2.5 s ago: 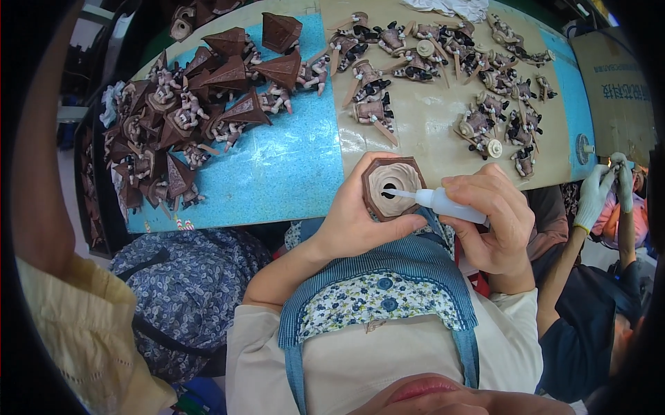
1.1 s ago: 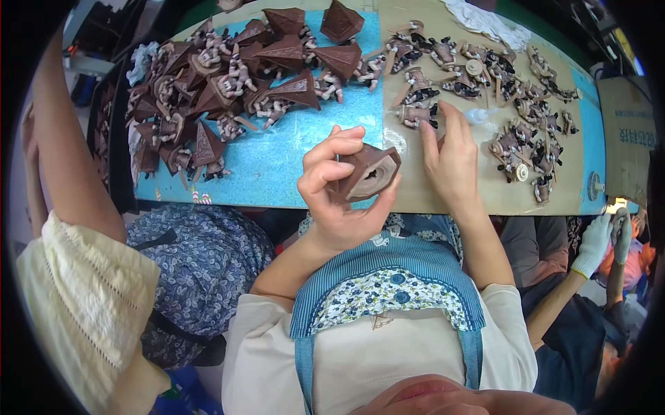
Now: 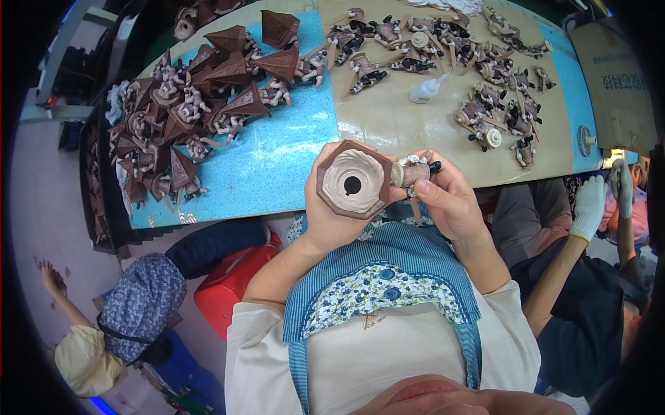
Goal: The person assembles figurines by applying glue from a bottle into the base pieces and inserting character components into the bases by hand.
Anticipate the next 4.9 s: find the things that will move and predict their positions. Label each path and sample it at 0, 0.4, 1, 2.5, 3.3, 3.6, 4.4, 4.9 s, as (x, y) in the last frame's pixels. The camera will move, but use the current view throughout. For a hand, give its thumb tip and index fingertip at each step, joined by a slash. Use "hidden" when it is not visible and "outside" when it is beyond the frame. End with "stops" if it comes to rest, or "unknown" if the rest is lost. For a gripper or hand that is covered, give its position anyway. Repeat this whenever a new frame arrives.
small translucent glue bottle: (424, 91) (424, 91) (424, 91) (424, 91) (424, 91) (427, 98) (434, 104) (454, 145)
brown faceted cone base: (353, 181) (351, 172) (392, 185) (390, 188) (217, 152) (205, 154) stops
small warrior figurine: (414, 171) (429, 167) (411, 188) (409, 175) (238, 155) (231, 168) stops
brown faceted cone base: hidden hidden hidden hidden hidden hidden outside (356, 171)
left hand: (399, 200)/(369, 153) (396, 211)/(365, 151) (413, 220)/(401, 154) (417, 232)/(413, 162) (230, 180)/(216, 134) (235, 73)/(236, 39) outside (377, 194)/(357, 148)
right hand: (417, 186)/(407, 162) (424, 185)/(428, 151) (416, 198)/(408, 176) (425, 189)/(401, 157) (424, 114)/(450, 72) (421, 108)/(426, 91) (423, 113)/(433, 92) (443, 159)/(449, 129)

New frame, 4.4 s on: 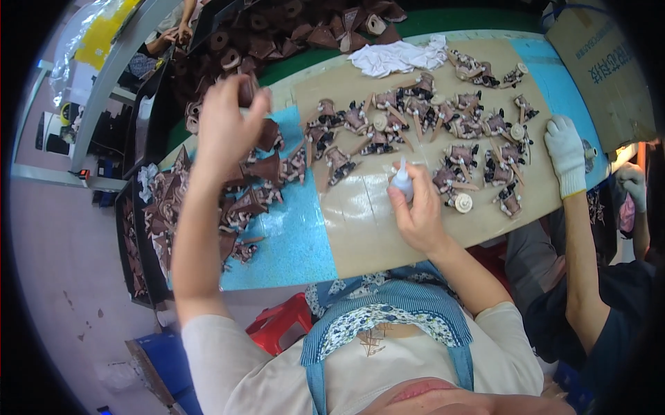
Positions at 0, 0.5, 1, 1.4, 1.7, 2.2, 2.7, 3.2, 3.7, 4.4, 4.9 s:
small translucent glue bottle: (401, 184) (415, 226) (375, 279) (375, 283) (378, 284) (385, 281) (391, 181) (389, 161) stops
brown faceted cone base: (246, 91) (351, 246) (367, 259) (369, 262) (372, 263) (370, 266) (323, 243) (309, 240) (307, 247) (341, 251) (352, 255)
small warrior figurine: (338, 165) (338, 165) (338, 165) (338, 165) (338, 165) (338, 165) (338, 165) (338, 165) (350, 209) (385, 253) (417, 251)
left hand: (267, 106)/(248, 92) (360, 270)/(340, 232) (375, 296)/(356, 247) (377, 299)/(359, 250) (380, 298)/(363, 252) (382, 297)/(362, 255) (327, 266)/(295, 231) (310, 249)/(261, 239) (315, 255)/(253, 259) (359, 285)/(330, 242) (369, 303)/(341, 241)
right hand: (395, 192)/(400, 170) (408, 238)/(413, 208) (380, 287)/(374, 268) (382, 289)/(373, 272) (385, 290)/(377, 273) (391, 286)/(387, 269) (395, 191)/(394, 164) (377, 189)/(363, 162) (356, 221)/(347, 198) (376, 273)/(378, 236) (401, 272)/(401, 242)

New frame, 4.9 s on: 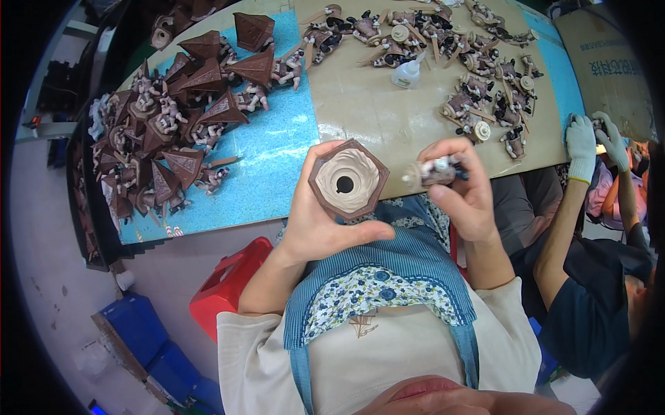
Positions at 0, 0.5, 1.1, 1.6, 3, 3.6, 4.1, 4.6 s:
small translucent glue bottle: (405, 74) (405, 74) (405, 74) (405, 74) (410, 79) (420, 91) (436, 168) (412, 196)
brown faceted cone base: (348, 181) (379, 194) (382, 202) (387, 214) (155, 88) stops
small warrior figurine: (436, 172) (388, 205) (399, 207) (396, 205) (185, 74) stops
brown faceted cone base: hidden hidden hidden hidden hidden (267, 34) (358, 179) (365, 188)
left hand: (390, 231)/(351, 151) (400, 229)/(387, 166) (407, 239)/(401, 174) (376, 255)/(413, 214) (223, 6)/outside (307, 48)/(274, 16) (375, 208)/(370, 147) (393, 225)/(377, 166)
right hand: (426, 192)/(426, 156) (405, 214)/(389, 192) (406, 217)/(394, 197) (421, 203)/(395, 198) (404, 100)/(417, 66) (412, 100)/(420, 73) (429, 186)/(435, 152) (414, 207)/(415, 178)

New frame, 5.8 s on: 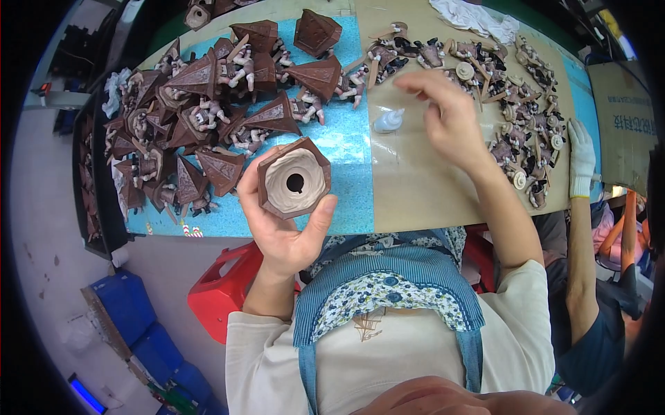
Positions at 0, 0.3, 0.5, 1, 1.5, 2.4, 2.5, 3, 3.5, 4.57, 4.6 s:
small translucent glue bottle: (388, 121) (388, 121) (388, 121) (388, 121) (388, 121) (388, 121) (388, 121) (388, 121) (388, 121) (424, 154) (427, 156)
brown faceted cone base: (294, 179) (309, 181) (325, 193) (323, 274) (420, 240) (434, 244) (434, 245) (442, 239) (450, 239) (278, 163) (278, 163)
small warrior figurine: (386, 61) (386, 61) (392, 58) (468, 52) (495, 206) (451, 265) (450, 266) (460, 232) (454, 225) (294, 160) (294, 160)
left hand: (333, 203)/(266, 153) (349, 201)/(279, 153) (360, 205)/(293, 157) (388, 188)/(309, 198) (424, 257)/(414, 172) (446, 267)/(445, 209) (447, 269)/(447, 211) (446, 275)/(459, 204) (445, 262)/(447, 202) (336, 46)/(347, 13) (335, 20)/outside
right hand: (413, 105)/(399, 84) (391, 65)/(409, 57) (391, 73)/(411, 62) (457, 64)/(475, 50) (498, 206)/(492, 159) (457, 264)/(457, 247) (454, 265)/(455, 249) (464, 238)/(450, 209) (462, 239)/(448, 206) (422, 165)/(425, 142) (423, 168)/(428, 146)

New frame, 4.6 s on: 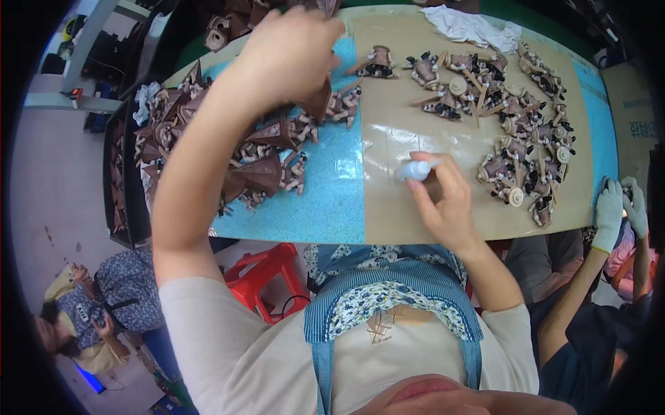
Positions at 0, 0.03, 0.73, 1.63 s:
small translucent glue bottle: (414, 171) (417, 172) (483, 175) (445, 251)
brown faceted cone base: hidden hidden (404, 110) (400, 231)
left hand: (330, 71)/(340, 39) (332, 45)/(336, 20) (427, 133)/(405, 73) (418, 267)/(412, 205)
right hand: (413, 181)/(415, 159) (415, 184)/(418, 163) (478, 184)/(478, 152) (444, 262)/(450, 236)

